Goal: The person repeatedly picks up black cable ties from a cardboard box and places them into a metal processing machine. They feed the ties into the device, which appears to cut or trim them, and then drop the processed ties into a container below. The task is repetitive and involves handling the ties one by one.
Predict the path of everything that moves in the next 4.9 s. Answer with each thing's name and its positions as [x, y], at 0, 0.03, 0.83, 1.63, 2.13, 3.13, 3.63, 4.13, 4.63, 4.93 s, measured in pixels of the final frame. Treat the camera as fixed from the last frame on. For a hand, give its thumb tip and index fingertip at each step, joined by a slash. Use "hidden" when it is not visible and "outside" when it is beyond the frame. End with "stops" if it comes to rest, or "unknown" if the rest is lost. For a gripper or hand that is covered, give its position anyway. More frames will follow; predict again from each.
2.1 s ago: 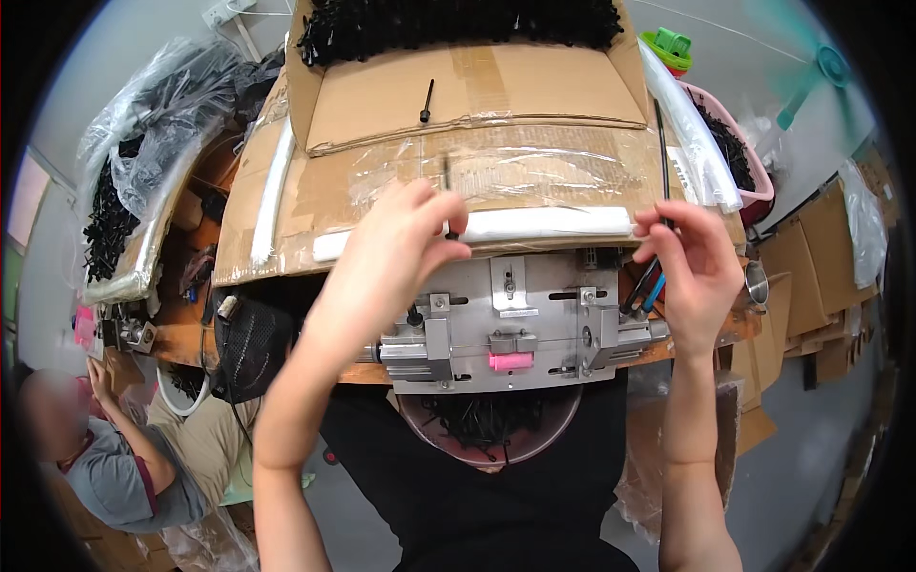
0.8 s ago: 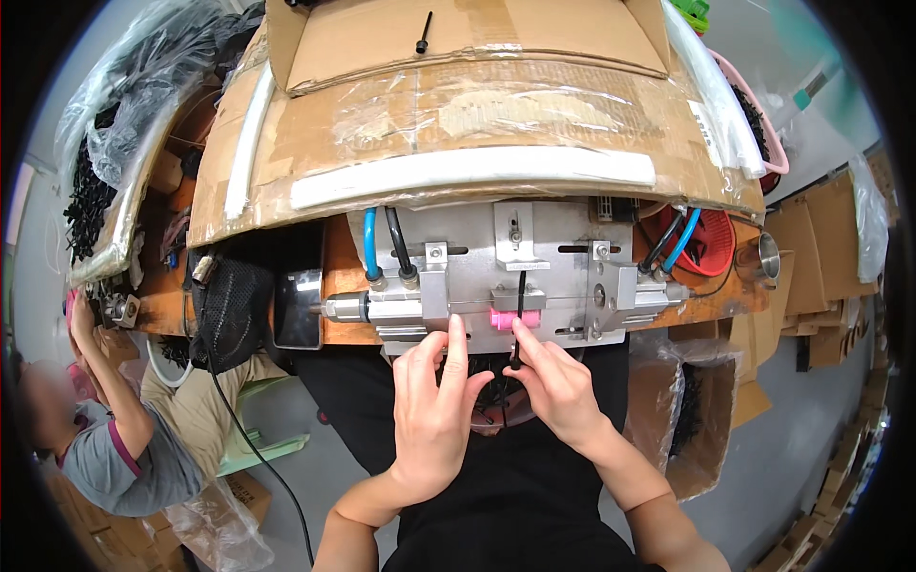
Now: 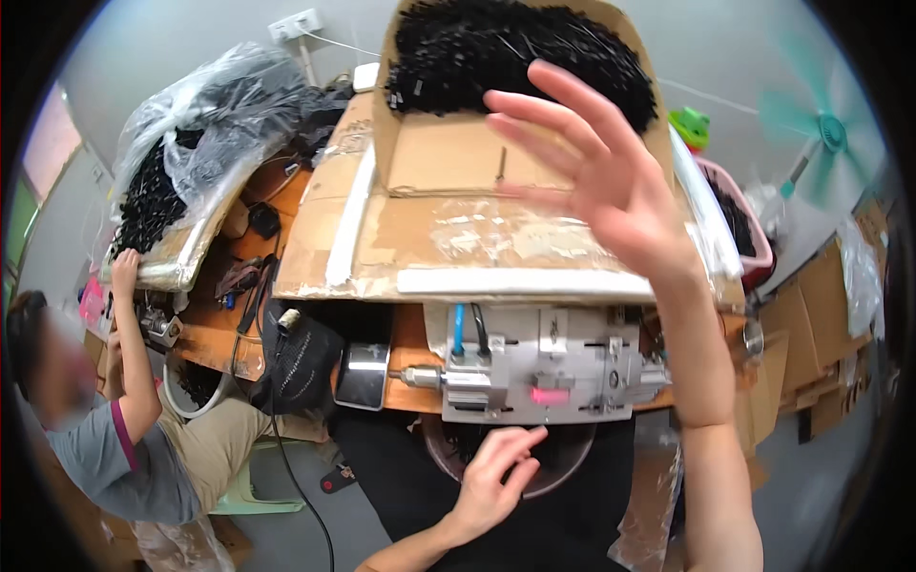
bunch of black cable ties: hidden hidden hidden [459, 55] [491, 32] [534, 199] [553, 202] [545, 210] stops
black cable tie: hidden hidden hidden hidden hidden hidden hidden [482, 196] [537, 364] [549, 384]
black cable tie: hidden hidden hidden hidden hidden hidden hidden [599, 224] [714, 184] [726, 216]
left hand: [529, 461]/[540, 430] [536, 465]/[548, 436] [519, 440]/[529, 416] [514, 430]/[525, 406] [441, 383]/[451, 359] [457, 214]/[461, 194] [519, 225]/[520, 199] [471, 247]/[477, 239] [524, 433]/[537, 382] [531, 443]/[551, 393]
right hand: [600, 213]/[548, 57] [517, 187]/[516, 66] [470, 64]/[418, 42] [443, 66]/[418, 45] [467, 19]/outside [570, 250]/[525, 186] [609, 231]/[602, 208] [600, 251]/[593, 241] [751, 219]/[722, 188] [767, 265]/[745, 230]

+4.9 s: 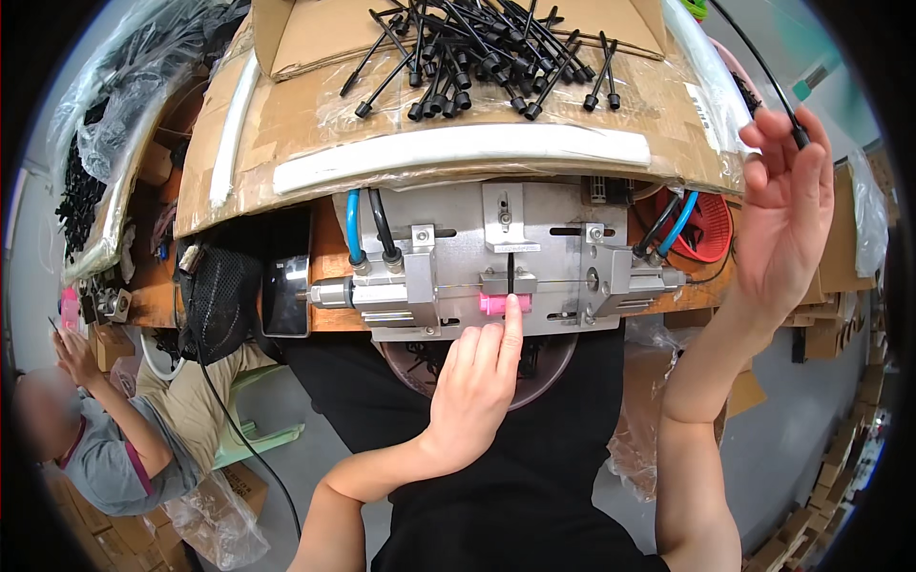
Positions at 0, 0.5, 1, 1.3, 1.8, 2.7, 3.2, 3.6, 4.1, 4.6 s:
black cable tie: [761, 67] [572, 344] [514, 297] hidden hidden hidden hidden hidden hidden hidden
black cable tie: [384, 86] [384, 86] [361, 100] [496, 285] [511, 282] hidden hidden hidden hidden hidden
black cable tie: [608, 71] [608, 71] [608, 71] [613, 63] [698, 72] hidden hidden hidden hidden hidden
black cable tie: [601, 76] [601, 76] [601, 76] [601, 76] [601, 76] [716, 67] [748, 165] [627, 328] [513, 304] hidden
black cable tie: hidden hidden hidden hidden hidden [394, 138] [512, 281] [505, 282] hidden hidden
left hand: [494, 359]/[512, 297] [495, 348]/[515, 273] [322, 160]/[339, 121] [508, 369]/[505, 304] [519, 358]/[527, 292] [421, 272]/[418, 193] [504, 358]/[517, 296] [496, 363]/[507, 298] [468, 374]/[463, 297] [413, 418]/[413, 414]
right hand: [825, 157]/[790, 95] [562, 352]/[577, 319] [508, 363]/[511, 306] [611, 88]/[620, 59] [709, 88]/[683, 72] [777, 123]/[738, 86] [764, 254]/[753, 213] [606, 340]/[622, 302] [507, 357]/[509, 304] [557, 451]/[562, 440]

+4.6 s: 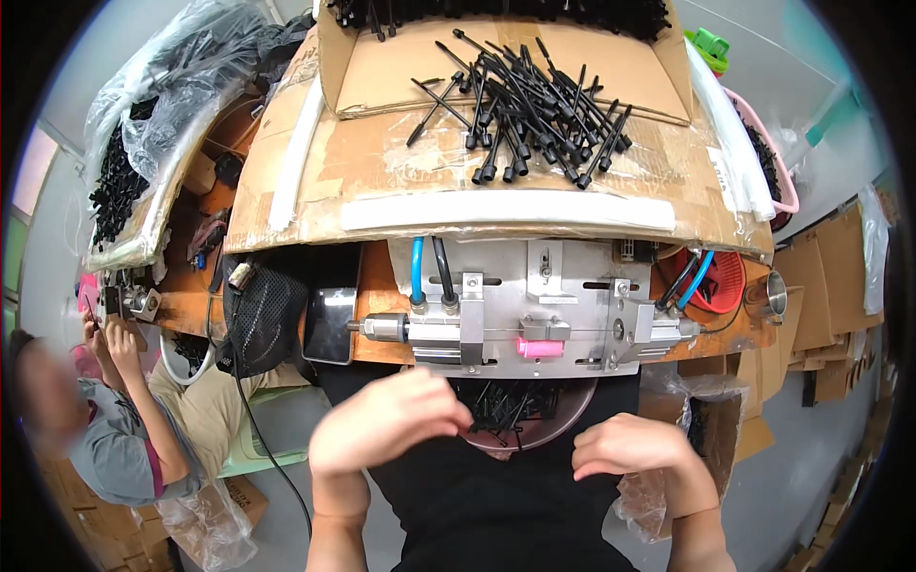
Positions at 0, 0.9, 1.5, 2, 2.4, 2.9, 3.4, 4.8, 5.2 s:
black cable tie: hidden [401, 192] [545, 325] hidden hidden hidden hidden hidden hidden
black cable tie: hidden [752, 115] [785, 253] [539, 358] [789, 233] hidden hidden hidden hidden
black cable tie: hidden [452, 128] [452, 128] [442, 118] [442, 150] [402, 126] [418, 146] stops
black cable tie: hidden [636, 165] [636, 165] [636, 165] [636, 165] [636, 165] [626, 180] [550, 325] [548, 358]
black cable tie: hidden hidden hidden hidden hidden hidden [642, 171] [802, 142] [587, 345]
left hand: [453, 444]/[453, 440] [436, 283]/[424, 234] [538, 394]/[551, 340] [417, 151]/[431, 129] [404, 202]/[417, 174] [370, 164]/[377, 163] [592, 182]/[606, 170] [548, 392]/[555, 338] [481, 293]/[510, 254]
right hand: [575, 482]/[579, 473] [783, 132]/[748, 95] [787, 309]/[780, 271] [532, 398]/[542, 349] [744, 271]/[755, 260] [725, 92]/[727, 79] [656, 176]/[659, 166] [825, 207]/[806, 168] [562, 397]/[587, 349]

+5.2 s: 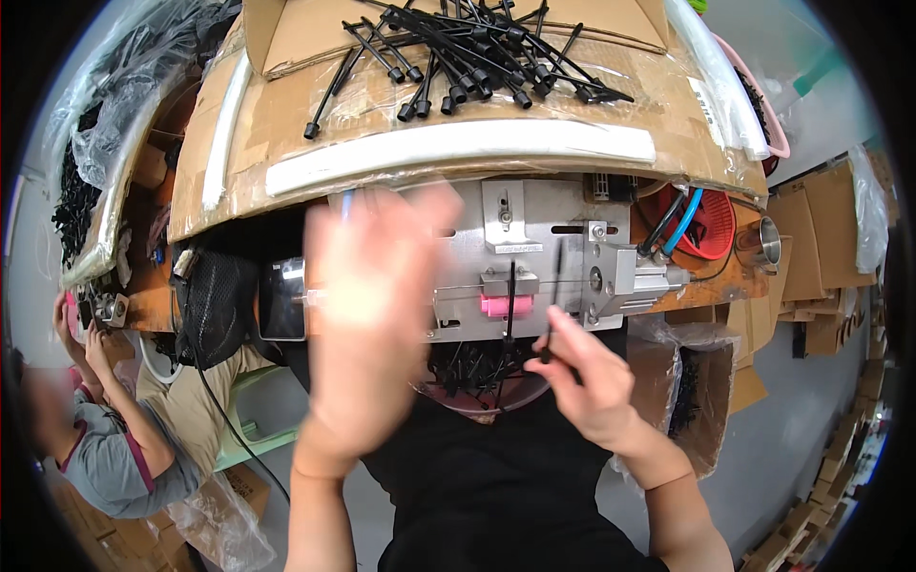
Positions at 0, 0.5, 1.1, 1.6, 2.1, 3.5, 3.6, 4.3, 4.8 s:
black cable tie: [329, 97] [317, 109] [509, 284] [504, 330] hidden hidden hidden hidden hidden
black cable tie: [554, 300] [507, 302] hidden hidden hidden hidden hidden hidden hidden
black cable tie: hidden hidden hidden hidden [437, 32] [509, 310] [512, 323] hidden hidden
black cable tie: hidden hidden hidden hidden outside [568, 285] [533, 304] hidden hidden
black cable tie: hidden hidden hidden hidden hidden hidden hidden [449, 269] [500, 301]
black cable tie: hidden hidden hidden hidden hidden hidden hidden [463, 132] [459, 211]
black cable tie: hidden hidden hidden hidden hidden hidden hidden [443, 176] [445, 254]
left hand: [416, 252]/[443, 202] [299, 174]/[304, 142] [512, 356]/[511, 301] [487, 172]/[496, 109] [418, 53]/[429, 29] [514, 312]/[525, 228] [505, 170]/[494, 88] [444, 357]/[452, 327] [491, 375]/[500, 319]
right hand: [532, 360]/[553, 306] [502, 362]/[504, 308] [553, 365]/[579, 303] [565, 158]/[578, 126] outside [544, 367]/[553, 325] [526, 364]/[532, 319] [558, 321]/[576, 268] [568, 38]/[560, 29]

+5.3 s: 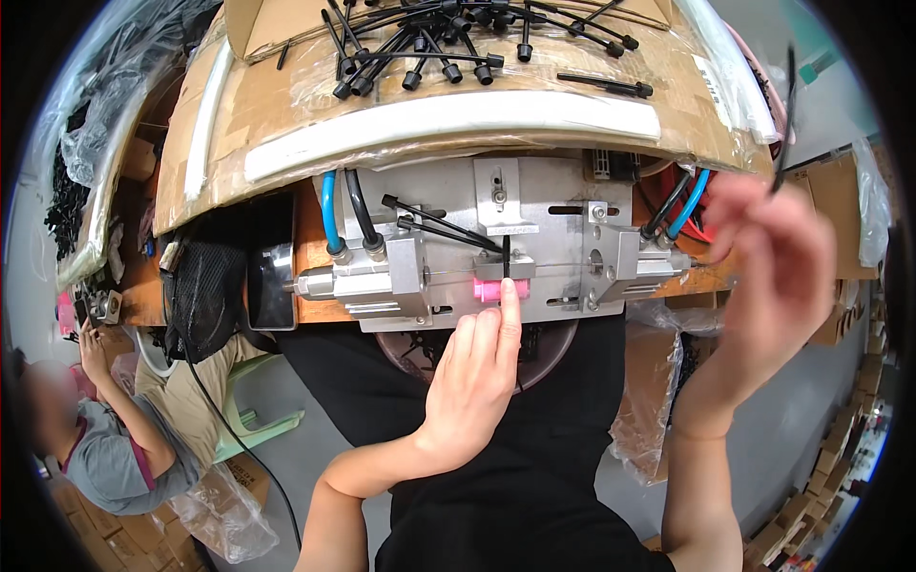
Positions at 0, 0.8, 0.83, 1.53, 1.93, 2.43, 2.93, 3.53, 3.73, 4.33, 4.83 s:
black cable tie: [437, 222] [471, 247] [477, 247] [401, 64] [438, 65] hidden hidden hidden hidden hidden hidden
black cable tie: [447, 236] [471, 253] [471, 252] [387, 69] [393, 59] [379, 267] [509, 260] hidden hidden hidden hidden
black cable tie: [786, 122] [507, 321] [507, 321] hidden hidden hidden hidden hidden hidden hidden hidden
black cable tie: [604, 84] [604, 84] [604, 84] [751, 38] hidden hidden hidden hidden hidden hidden hidden
black cable tie: hidden hidden hidden hidden hidden [417, 23] [792, 21] [507, 290] [509, 283] [509, 297] [509, 297]
black cable tie: hidden hidden hidden hidden hidden hidden hidden [491, 44] [435, 63] [424, 119] [367, 151]
black cable tie: hidden hidden hidden hidden hidden hidden [587, 72] [587, 72] [587, 72] [568, 48] [733, 26]
left hand: [499, 345]/[510, 282] [407, 215]/[416, 215] [407, 216]/[416, 215] [334, 100]/[336, 78] [366, 91]/[351, 75] [421, 312]/[378, 232] [520, 340]/[519, 277] [478, 45]/[490, 26] [415, 57]/[421, 47] [434, 143]/[425, 105] [389, 199]/[364, 92]
right hand: [721, 231]/[741, 190] [619, 182]/[621, 142] [647, 115]/[647, 85] [765, 47]/[763, 35] [605, 52]/[602, 38] [450, 30]/[445, 25] [822, 86]/[805, 50] [502, 347]/[507, 294] [504, 344]/[505, 291] [616, 54]/[613, 39] [740, 67]/[723, 36]

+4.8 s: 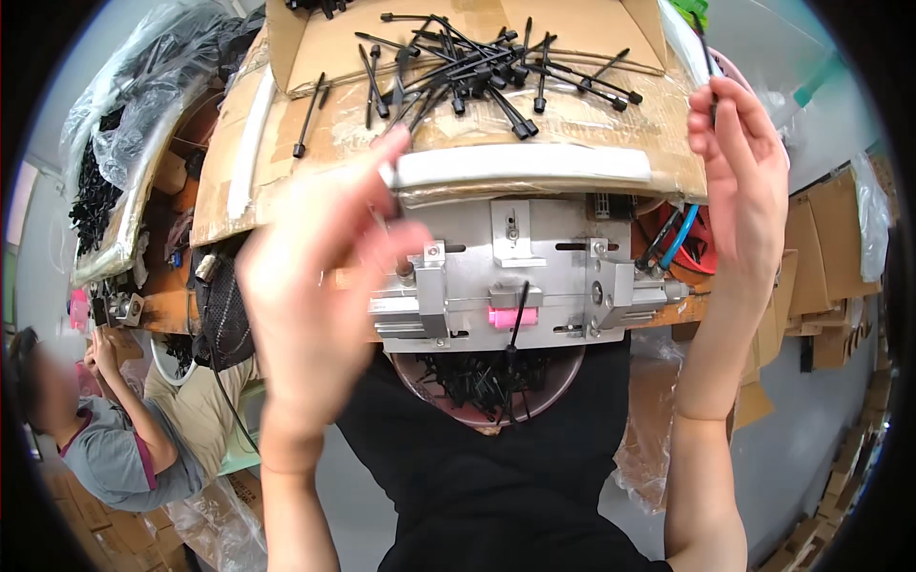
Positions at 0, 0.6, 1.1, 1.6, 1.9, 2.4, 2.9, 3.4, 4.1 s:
black cable tie: [394, 193] [515, 294] hidden hidden hidden hidden hidden hidden hidden
black cable tie: [707, 64] [726, 203] [513, 316] hidden hidden hidden hidden hidden hidden
black cable tie: hidden [388, 115] [392, 109] [345, 179] [519, 304] [512, 318] hidden hidden hidden
black cable tie: hidden [578, 80] [578, 80] [586, 74] [680, 50] [564, 296] [506, 315] hidden hidden
black cable tie: hidden [411, 113] [411, 113] [411, 113] [411, 113] [411, 113] [234, 40] [513, 301] hidden
black cable tie: hidden hidden hidden hidden [580, 109] [580, 109] [580, 109] [671, 107] [515, 318]
left hand: [411, 235]/[392, 142] [515, 366]/[519, 311] [364, 151]/[369, 137] [362, 257]/[352, 241] [520, 378]/[521, 326] [465, 316]/[476, 247] [200, 33]/[257, 20] [519, 376]/[518, 321] [465, 77]/[452, 65]
right hand: [718, 102]/[703, 72] [687, 291]/[712, 265] [507, 371]/[511, 323] [621, 85]/[619, 66] [691, 57]/[682, 39] [544, 369]/[556, 325] [523, 360]/[516, 312] [674, 98]/[654, 77] [507, 376]/[516, 327]

